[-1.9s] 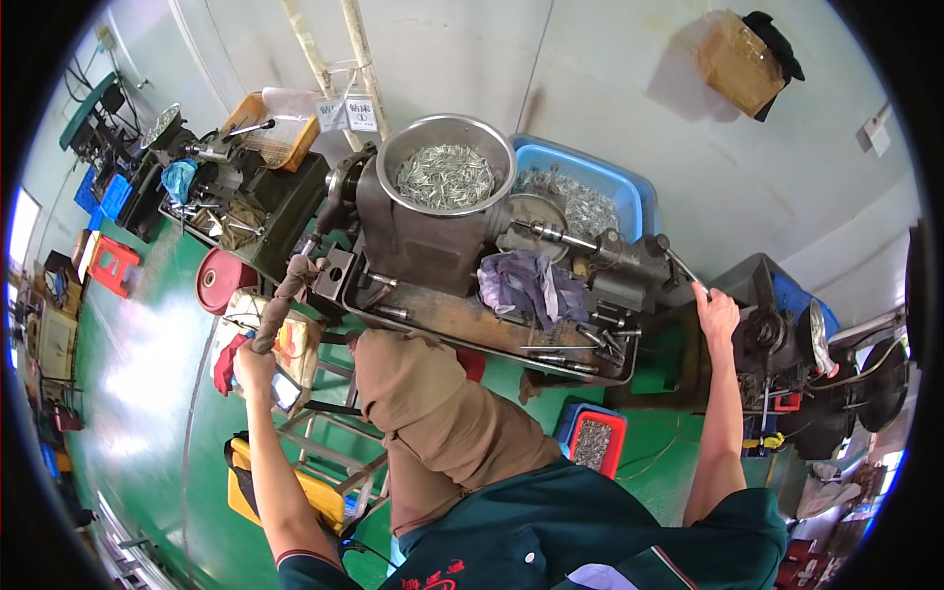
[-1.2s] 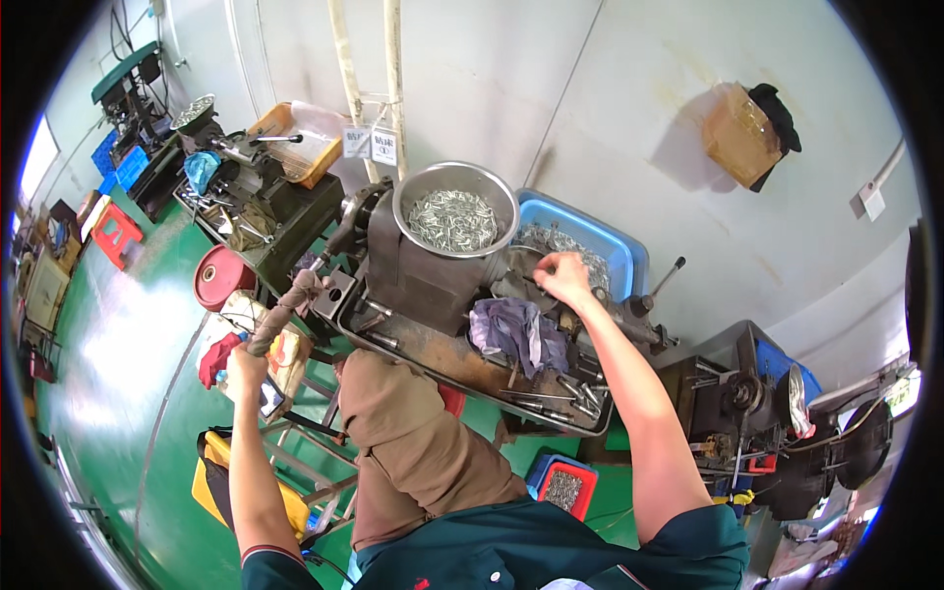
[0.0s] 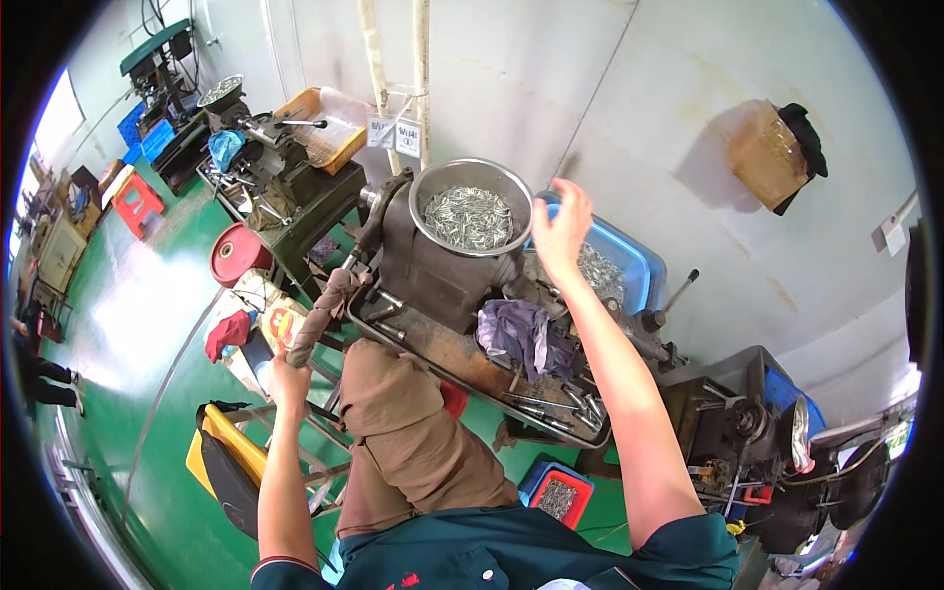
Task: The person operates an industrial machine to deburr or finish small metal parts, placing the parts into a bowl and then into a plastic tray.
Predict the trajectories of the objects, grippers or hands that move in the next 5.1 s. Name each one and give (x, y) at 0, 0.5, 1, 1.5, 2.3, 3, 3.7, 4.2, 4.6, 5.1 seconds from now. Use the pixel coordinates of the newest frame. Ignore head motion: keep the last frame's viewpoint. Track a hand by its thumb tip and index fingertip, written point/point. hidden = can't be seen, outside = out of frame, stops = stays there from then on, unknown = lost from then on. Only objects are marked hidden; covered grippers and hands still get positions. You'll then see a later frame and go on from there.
cloth-wrapped lever: (326, 310) (326, 309) (329, 311) (333, 310) (344, 302) (334, 307) stops
small metal pin: hidden hidden (469, 221) (474, 212) (499, 199) (482, 196) (560, 262) (546, 265) (539, 270) (536, 272)
left hand: (301, 362)/(294, 356) (301, 366)/(291, 354) (307, 365)/(299, 354) (309, 363)/(301, 352) (323, 353)/(318, 346) (310, 360)/(301, 348) stops
right hand: (541, 202)/(559, 182) (470, 239)/(470, 229) (475, 232)/(480, 227) (484, 214)/(483, 211) (507, 198)/(507, 197) (494, 206)/(491, 198) (568, 260)/(565, 255) (552, 270)/(553, 262) (547, 275)/(549, 267) (542, 276)/(546, 268)

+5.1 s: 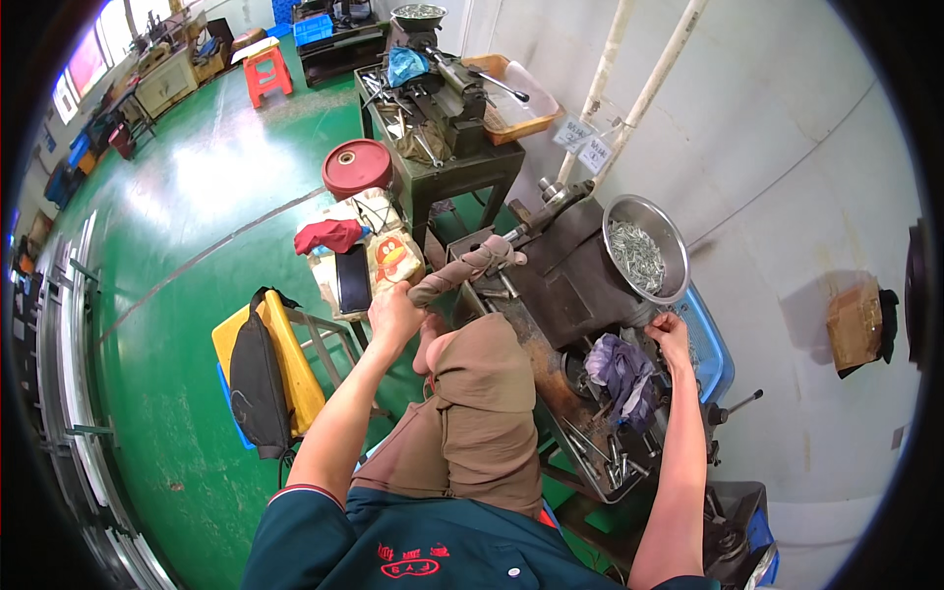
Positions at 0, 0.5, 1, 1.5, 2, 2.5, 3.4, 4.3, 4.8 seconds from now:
cloth-wrapped lever: (463, 268) (465, 266) (446, 238) (441, 231) (439, 233) (439, 234) (435, 230) (457, 267) (458, 270)
metal lever with black knob: (743, 401) (743, 401) (743, 401) (742, 404) (721, 444) (721, 445) (744, 398) stops
small metal pin: (647, 326) (649, 325) (650, 323) (646, 327) (646, 327) (646, 327) (657, 324) (681, 332) hidden
left hand: (414, 306)/(409, 289) (416, 306)/(411, 288) (392, 261)/(390, 249) (385, 255)/(382, 244) (393, 255)/(382, 237) (392, 257)/(386, 244) (379, 251)/(380, 239) (410, 301)/(406, 290) (410, 301)/(406, 290)
right hand: (647, 331)/(654, 326) (651, 329)/(659, 323) (651, 328)/(661, 323) (739, 389)/(739, 398) (724, 460)/(720, 485) (724, 461)/(719, 485) (659, 329)/(661, 325) (684, 332)/(688, 336) (633, 281)/(636, 277)

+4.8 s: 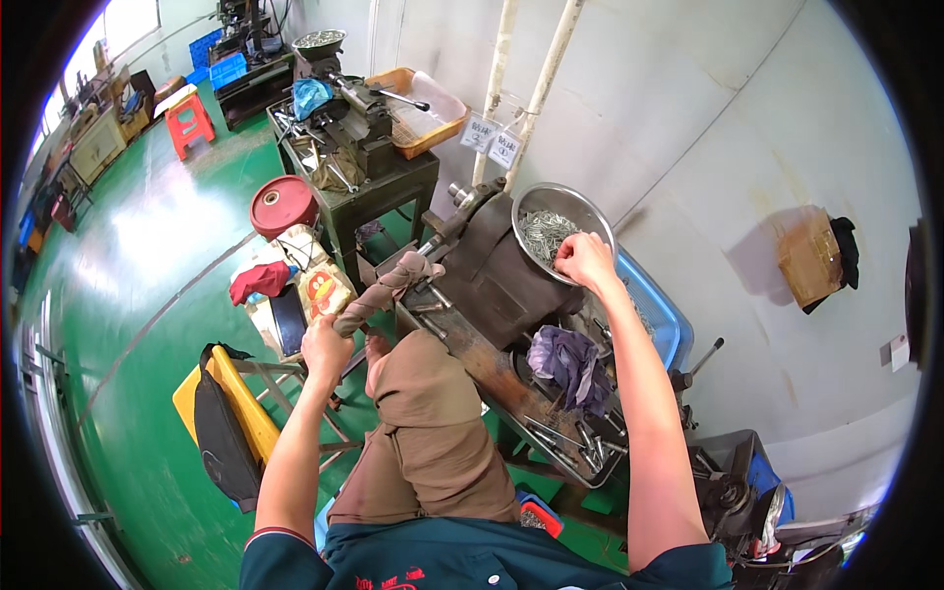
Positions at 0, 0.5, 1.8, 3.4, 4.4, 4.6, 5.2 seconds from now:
cloth-wrapped lever: (382, 292) (379, 290) (380, 292) (381, 290) (352, 259) stops
metal lever with black knob: (706, 357) (706, 357) (706, 357) (706, 357) (700, 381) (694, 401) (692, 404)
small metal pin: hidden (557, 259) (594, 306) (583, 307) stops
left hand: (342, 333)/(336, 322) (341, 334)/(334, 321) (342, 335)/(336, 320) (341, 333)/(335, 321) (302, 292)/(301, 275) stops
right hand: (559, 266)/(562, 261) (558, 262)/(562, 259) (593, 308)/(594, 311) (585, 310)/(584, 311) (706, 374)/(710, 379) (703, 414)/(709, 427) (697, 421)/(702, 444)

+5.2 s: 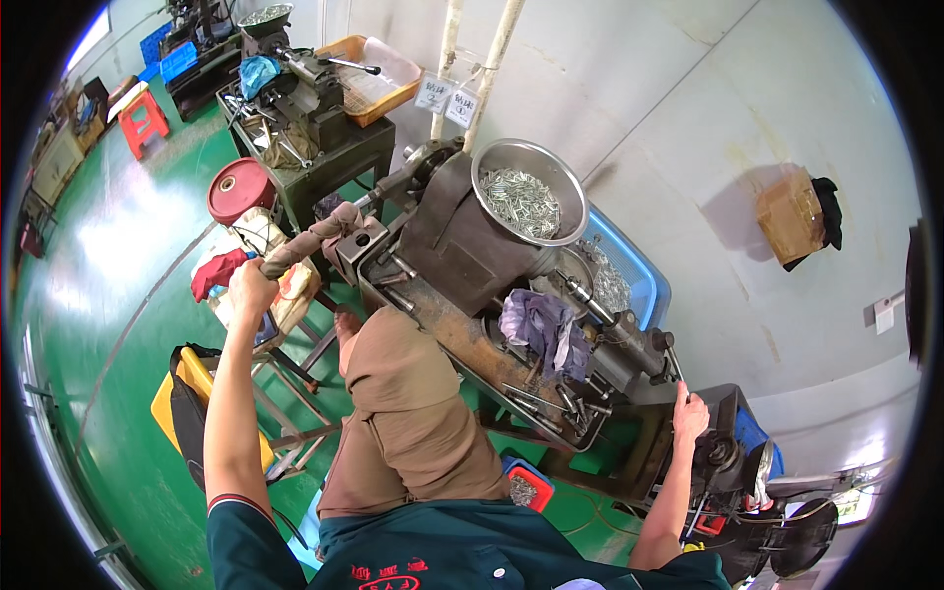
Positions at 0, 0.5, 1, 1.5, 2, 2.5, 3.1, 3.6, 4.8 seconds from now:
cloth-wrapped lever: (313, 239) (311, 239) (311, 237) (338, 268) stops
metal lever with black knob: (676, 366) (676, 366) (685, 309) stops
small metal pin: hidden hidden hidden hidden hidden (525, 217) (599, 215) (557, 271) (558, 269)
left hand: (267, 278)/(265, 265) (266, 277)/(262, 263) (263, 275)/(261, 265) (302, 314)/(293, 301) stops
right hand: (682, 383)/(687, 406) (681, 382)/(685, 403) (579, 275)/(581, 271) (556, 274)/(557, 271) (608, 231)/(627, 223) (525, 223)/(532, 219) (599, 217)/(596, 222) (559, 278)/(560, 275) (560, 274)/(559, 273)

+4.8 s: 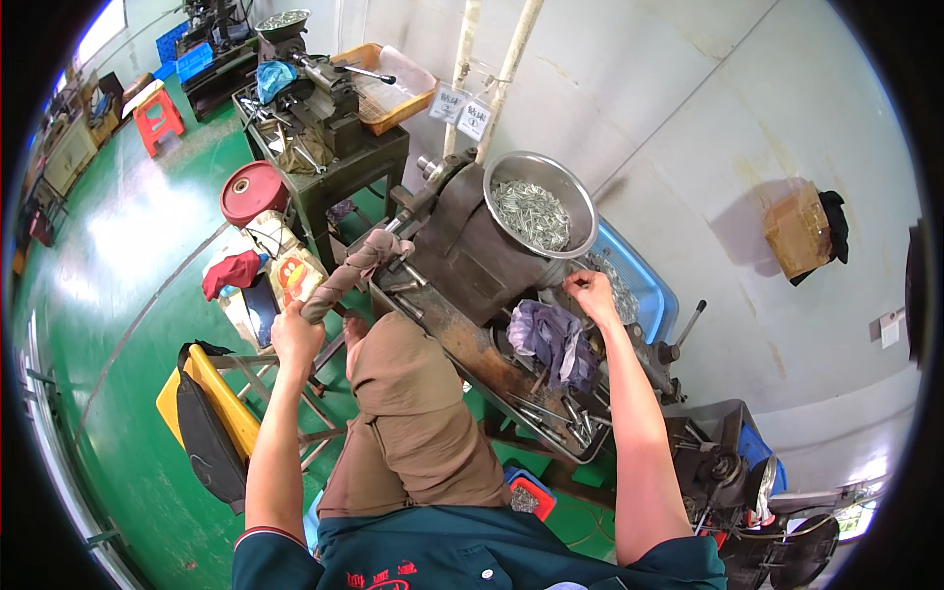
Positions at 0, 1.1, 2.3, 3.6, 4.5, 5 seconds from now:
cloth-wrapped lever: (348, 273) (323, 244) (324, 245) (350, 275) stops
metal lever with black knob: (690, 323) (689, 357) (681, 382) (689, 321) stops
small metal pin: (566, 282) (567, 284) (567, 284) (603, 277) hidden hidden
small metal pin: hidden hidden hidden hidden (547, 225) (585, 268)
left hand: (313, 317)/(306, 304) (276, 281)/(273, 264) (282, 281)/(276, 270) (315, 323)/(306, 308) stops
right hand: (568, 286)/(568, 285) (693, 351)/(699, 353) (685, 400)/(691, 420) (600, 279)/(606, 280) (553, 229)/(552, 227) (590, 272)/(587, 268)

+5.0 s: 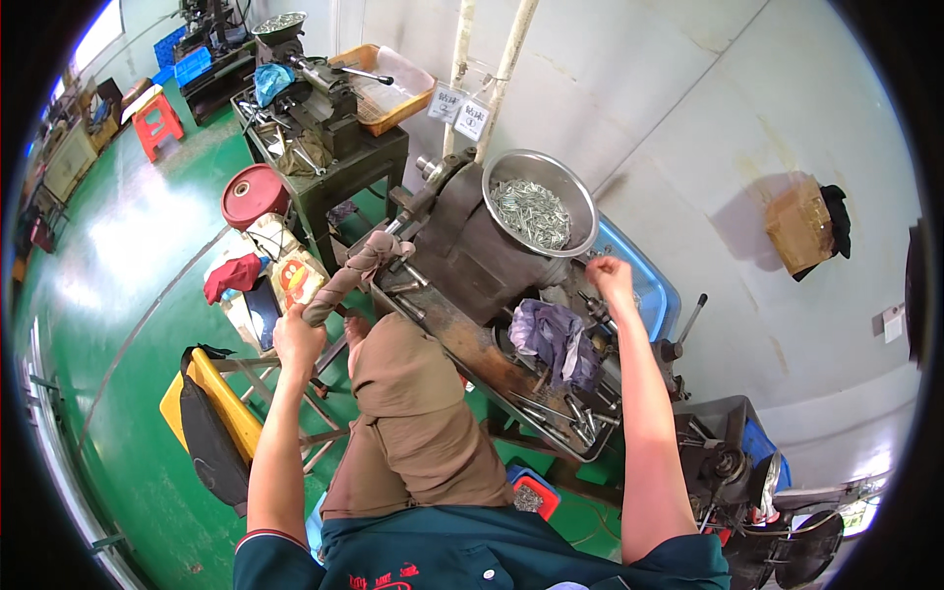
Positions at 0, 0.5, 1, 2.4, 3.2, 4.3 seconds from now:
cloth-wrapped lever: (350, 274) (347, 277) (349, 277) (323, 245) (326, 246) (329, 256)
metal lever with black knob: (692, 317) (692, 317) (692, 317) (690, 370) (685, 379) (690, 314)
small metal pin: (587, 265) (570, 278) stops
left hand: (316, 322)/(307, 308) (315, 322)/(306, 309) (315, 324)/(307, 310) (278, 283)/(274, 270) (280, 285)/(277, 271) (290, 294)/(284, 285)
right hand: (591, 270)/(589, 266) (570, 285)/(574, 280) (568, 285)/(573, 279) (698, 378)/(703, 387) (690, 396)/(695, 418) (572, 283)/(572, 281)

